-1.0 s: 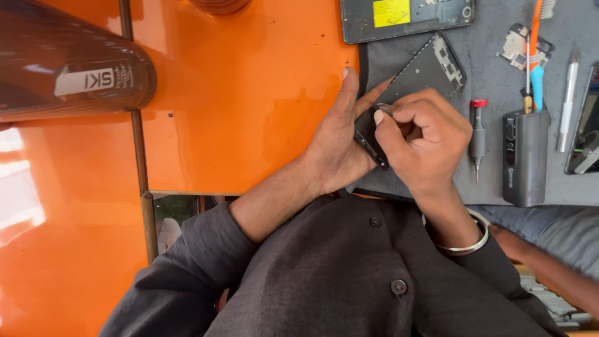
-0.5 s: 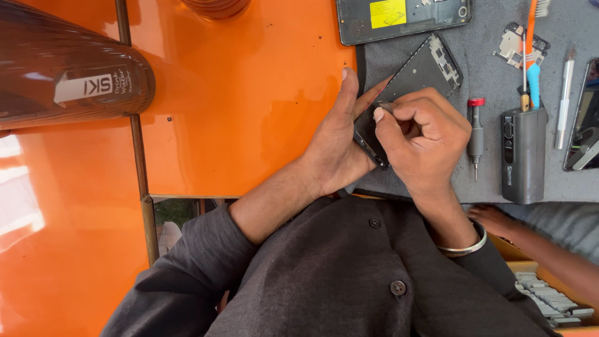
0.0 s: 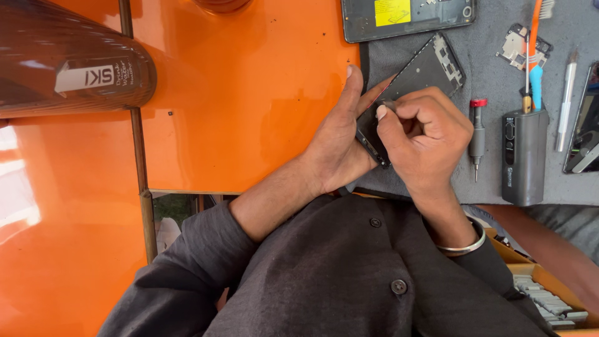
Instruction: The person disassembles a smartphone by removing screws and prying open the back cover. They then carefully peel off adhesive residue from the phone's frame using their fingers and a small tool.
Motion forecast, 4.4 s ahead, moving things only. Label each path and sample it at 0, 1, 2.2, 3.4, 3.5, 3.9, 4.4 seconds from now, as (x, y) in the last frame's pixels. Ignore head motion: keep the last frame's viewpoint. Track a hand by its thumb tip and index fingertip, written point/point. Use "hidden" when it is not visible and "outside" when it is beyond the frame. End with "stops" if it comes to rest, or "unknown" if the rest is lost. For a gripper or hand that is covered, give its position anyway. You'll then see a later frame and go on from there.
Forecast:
small metal scraping tool: (387, 105) (382, 106) (372, 110) (373, 109) (371, 110) (366, 115) (373, 112)
right hand: (382, 108)/(393, 119) (378, 109)/(388, 119) (369, 114)/(381, 123) (371, 113)/(383, 121) (368, 115)/(380, 122) (364, 120)/(379, 126) (368, 116)/(382, 124)

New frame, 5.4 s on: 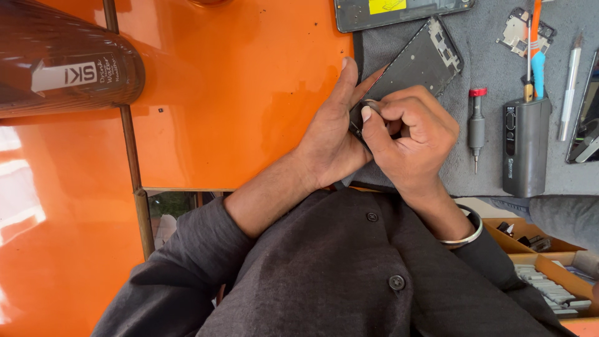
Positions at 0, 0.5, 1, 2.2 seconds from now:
small metal scraping tool: (371, 104) (362, 110) (360, 114) (361, 119)
left hand: (339, 63)/(393, 74) (336, 63)/(388, 75) (336, 63)/(387, 74) (303, 57)/(391, 74)
right hand: (366, 109)/(380, 114) (361, 112)/(375, 118) (357, 116)/(371, 123) (356, 121)/(369, 125)

